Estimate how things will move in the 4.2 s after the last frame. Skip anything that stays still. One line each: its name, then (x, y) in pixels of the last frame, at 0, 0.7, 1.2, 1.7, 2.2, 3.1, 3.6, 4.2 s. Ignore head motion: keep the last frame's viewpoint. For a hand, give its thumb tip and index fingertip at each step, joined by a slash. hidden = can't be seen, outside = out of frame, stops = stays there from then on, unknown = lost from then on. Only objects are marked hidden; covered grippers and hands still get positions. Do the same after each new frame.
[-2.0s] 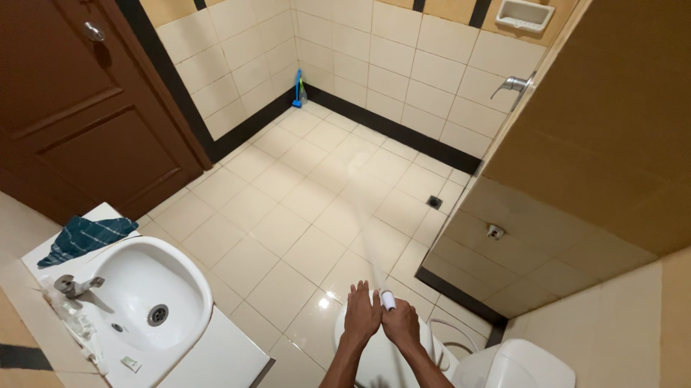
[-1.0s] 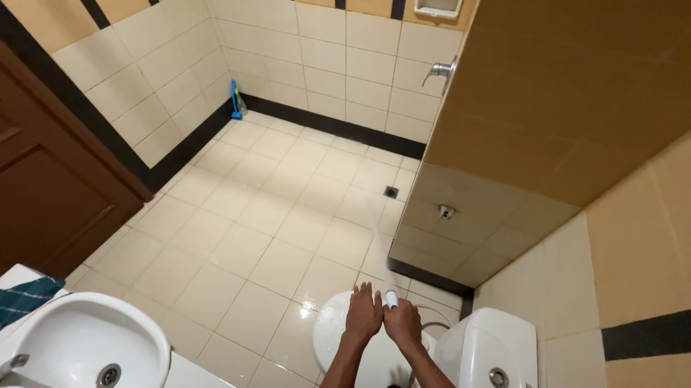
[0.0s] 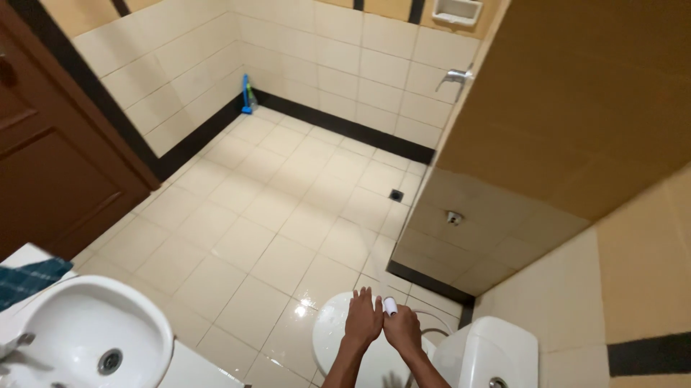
white handheld bidet sprayer: (390, 306) (389, 294) (368, 254) (376, 263) (379, 264) (373, 267) (362, 279) (382, 272)
left hand: (380, 298)/(368, 288) (379, 285)/(366, 272) (351, 244)/(340, 237) (360, 257)/(344, 245) (365, 257)/(348, 244) (356, 259)/(339, 247) (346, 267)/(328, 254) (361, 267)/(345, 254)
right hand: (383, 310)/(387, 317) (382, 295)/(386, 305) (363, 262)/(367, 266) (370, 270)/(375, 276) (371, 270)/(377, 279) (359, 264)/(367, 277) (350, 274)/(357, 291) (372, 266)/(377, 282)

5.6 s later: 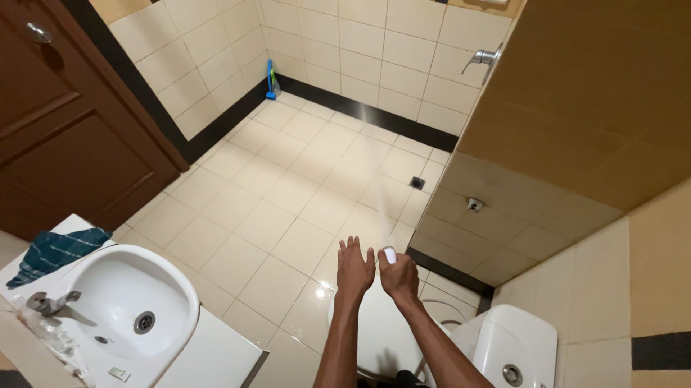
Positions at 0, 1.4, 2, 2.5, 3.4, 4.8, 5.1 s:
white handheld bidet sprayer: (390, 255) (355, 262) (359, 265) (362, 266) (375, 265) (371, 272) (371, 272)
left hand: (372, 250)/(355, 237) (342, 257)/(327, 248) (339, 260)/(321, 254) stops
right hand: (380, 251)/(384, 266) (345, 261)/(356, 279) (346, 264)/(358, 282) (352, 267)/(363, 284) (364, 269)/(378, 286) (360, 272)/(370, 289) (360, 273)/(364, 284)

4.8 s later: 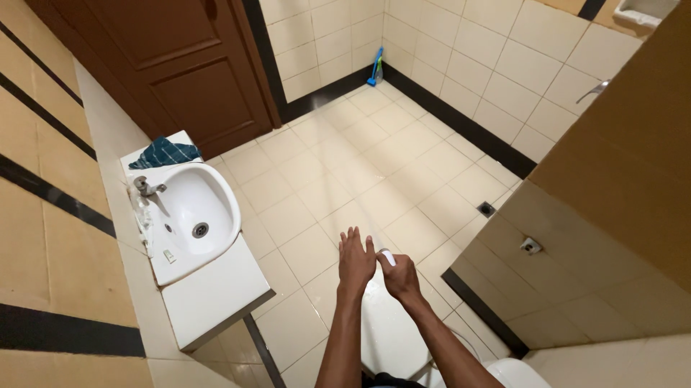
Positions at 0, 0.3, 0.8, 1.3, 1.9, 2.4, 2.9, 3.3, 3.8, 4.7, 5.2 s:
right hand: (378, 253)/(383, 273) (378, 254)/(379, 267) (383, 254)/(387, 271) (383, 253)/(391, 272) (386, 251)/(394, 273) (385, 253)/(393, 273) (383, 254)/(392, 273) (381, 253)/(385, 269) (378, 251)/(380, 264) stops

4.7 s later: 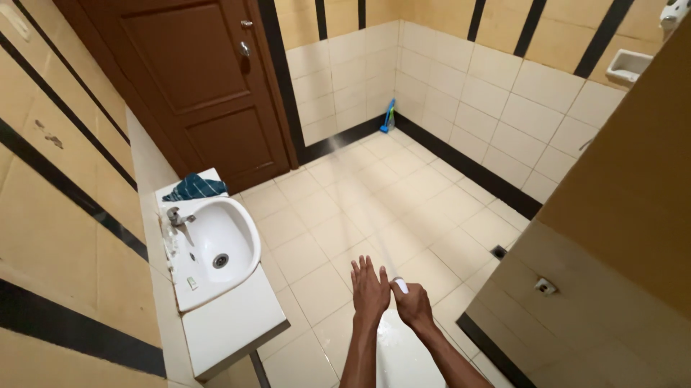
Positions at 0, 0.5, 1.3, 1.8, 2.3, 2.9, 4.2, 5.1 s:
white handheld bidet sprayer: (401, 285) (399, 284) (400, 283) (399, 284) (404, 289) (394, 293) (407, 293) (459, 289)
left hand: (383, 268)/(366, 257) (382, 270)/(366, 258) (383, 270)/(367, 259) (383, 271)/(366, 260) (382, 286)/(367, 278) (379, 284)/(364, 274) (395, 286)/(382, 274) (448, 278)/(437, 264)
right hand: (392, 281)/(390, 290) (389, 280)/(391, 292) (391, 281)/(390, 291) (391, 282)/(392, 296) (393, 290)/(404, 308) (385, 291)/(395, 310) (395, 287)/(403, 311) (450, 280)/(452, 297)

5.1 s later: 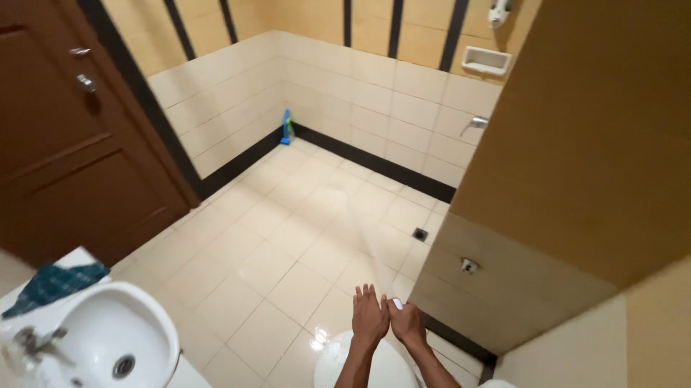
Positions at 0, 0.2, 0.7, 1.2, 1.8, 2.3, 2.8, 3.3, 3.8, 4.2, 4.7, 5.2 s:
white handheld bidet sprayer: (397, 303) (399, 302) (394, 304) (411, 302) (354, 301) (381, 302) (393, 309) (354, 313) (395, 317) (399, 319) (356, 316) (389, 324)
left hand: (384, 297)/(370, 285) (384, 297)/(371, 285) (384, 294)/(372, 282) (397, 292)/(385, 279) (340, 291)/(327, 283) (367, 290)/(355, 280) (382, 300)/(369, 288) (336, 301)/(322, 291) (381, 302)/(368, 290) (386, 305)/(373, 292) (341, 305)/(328, 296) (375, 311)/(363, 300)
right hand: (388, 299)/(394, 312) (388, 298)/(396, 314) (383, 297)/(390, 313) (402, 295)/(405, 308) (344, 299)/(356, 316) (371, 299)/(378, 315) (384, 303)/(389, 317) (344, 312)/(353, 329) (385, 313)/(390, 331) (389, 313)/(395, 331) (346, 313)/(355, 331) (379, 319)/(385, 338)

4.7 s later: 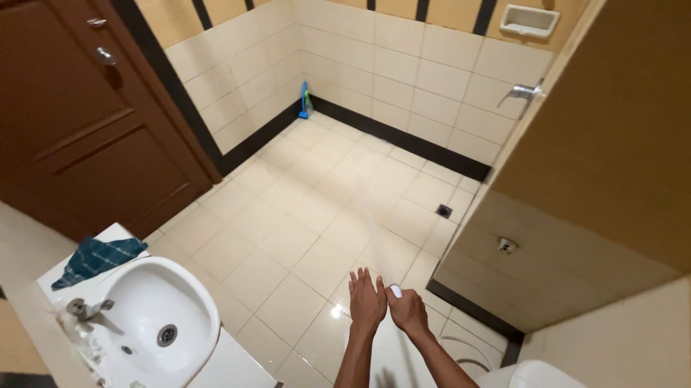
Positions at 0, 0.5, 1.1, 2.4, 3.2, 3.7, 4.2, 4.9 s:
white handheld bidet sprayer: (395, 291) (429, 301) (418, 296) (345, 340) (361, 337) stops
left hand: (380, 279)/(365, 269) (414, 287)/(400, 275) (402, 283)/(389, 272) (323, 343)/(303, 347) (339, 340)/(317, 343) (344, 344)/(322, 347) stops
right hand: (385, 287)/(393, 305) (419, 295)/(423, 314) (410, 290)/(415, 306) (338, 349)/(353, 355) (356, 344)/(366, 353) stops

